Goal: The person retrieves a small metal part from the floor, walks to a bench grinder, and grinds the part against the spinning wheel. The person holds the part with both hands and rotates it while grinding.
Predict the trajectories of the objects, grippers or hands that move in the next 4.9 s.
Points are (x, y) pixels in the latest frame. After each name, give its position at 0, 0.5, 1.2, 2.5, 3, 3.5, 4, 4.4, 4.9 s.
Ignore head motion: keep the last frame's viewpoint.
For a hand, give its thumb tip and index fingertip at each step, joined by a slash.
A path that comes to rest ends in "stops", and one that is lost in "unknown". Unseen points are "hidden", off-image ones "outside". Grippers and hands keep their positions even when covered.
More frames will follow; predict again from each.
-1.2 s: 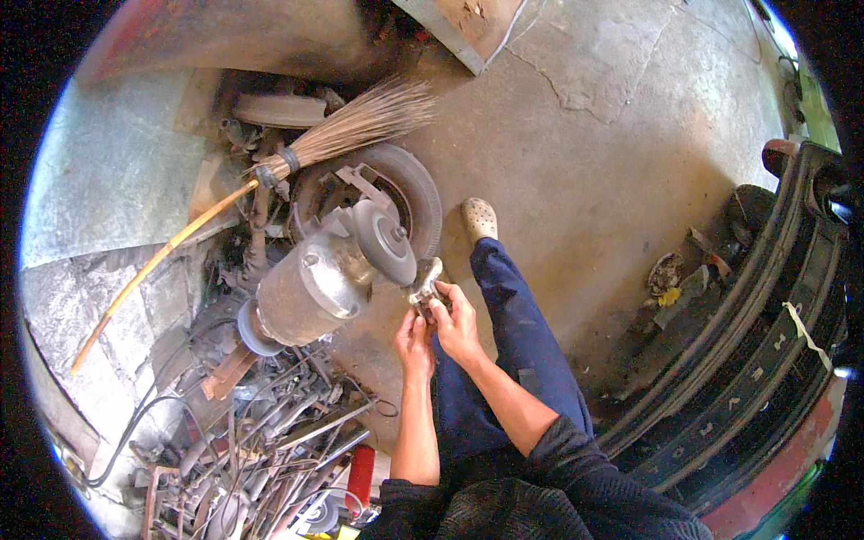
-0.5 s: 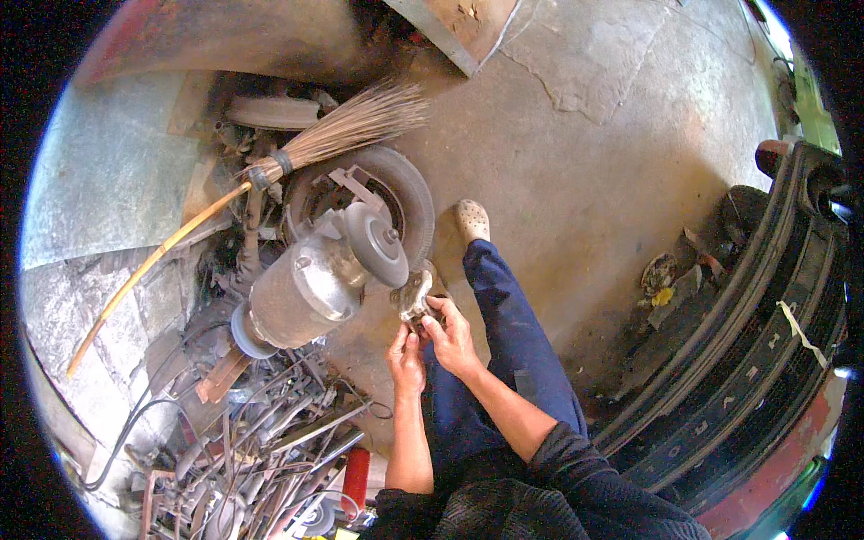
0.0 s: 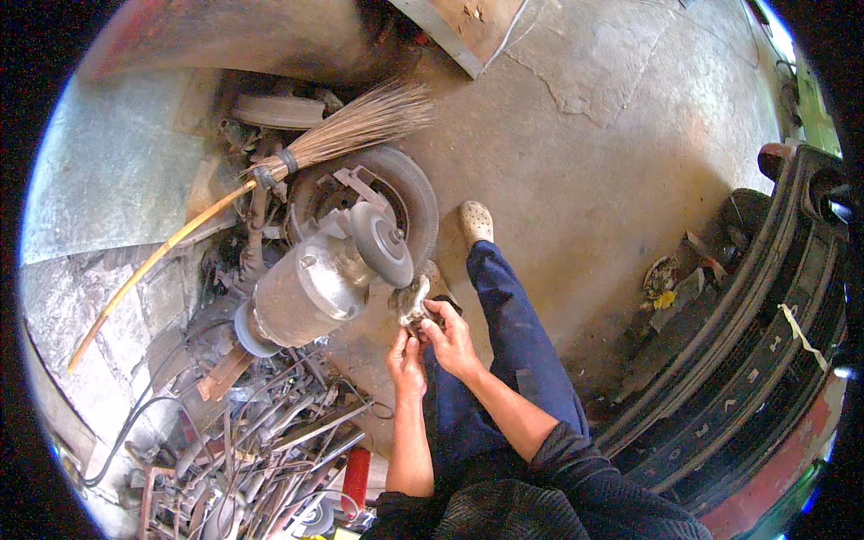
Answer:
small shiny metal part: (412, 304) (408, 305) (416, 302) (407, 307) (421, 290) stops
left hand: (412, 335)/(412, 319) (411, 335)/(408, 317) (418, 334)/(413, 315) (411, 338)/(407, 320) (420, 319)/(416, 302) (414, 308)/(411, 293) (409, 303)/(411, 289) (409, 305)/(410, 290) (409, 315)/(410, 302)
right hand: (424, 322)/(425, 304) (422, 320)/(422, 302) (428, 319)/(428, 300) (423, 323)/(421, 303) (431, 302)/(432, 284) (425, 293)/(427, 277) (425, 288)/(428, 276) (426, 292)/(429, 276) (429, 308)/(429, 282)

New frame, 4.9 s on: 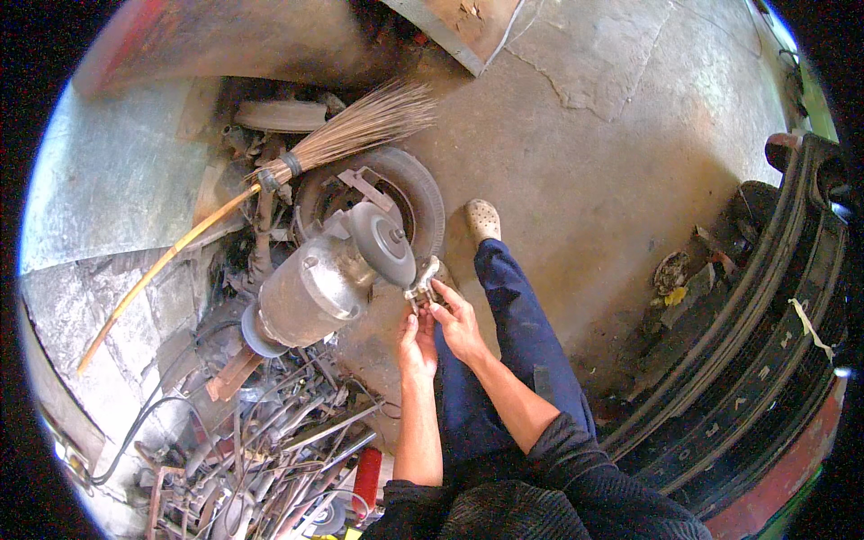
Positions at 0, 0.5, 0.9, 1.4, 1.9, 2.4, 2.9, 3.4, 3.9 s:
left hand: (413, 315)/(414, 302) (412, 317)/(417, 301) (415, 316)/(422, 299) (416, 315)/(425, 300) (426, 313)/(425, 298) (424, 321)/(421, 308) (425, 331)/(423, 317) (423, 323)/(422, 309) (412, 319)/(413, 306)
right hand: (432, 307)/(432, 282) (432, 308)/(433, 281) (431, 306)/(432, 278) (430, 304)/(430, 277) (443, 305)/(443, 278) (443, 313)/(443, 286) (443, 324)/(444, 297) (440, 321)/(443, 295) (429, 318)/(432, 291)

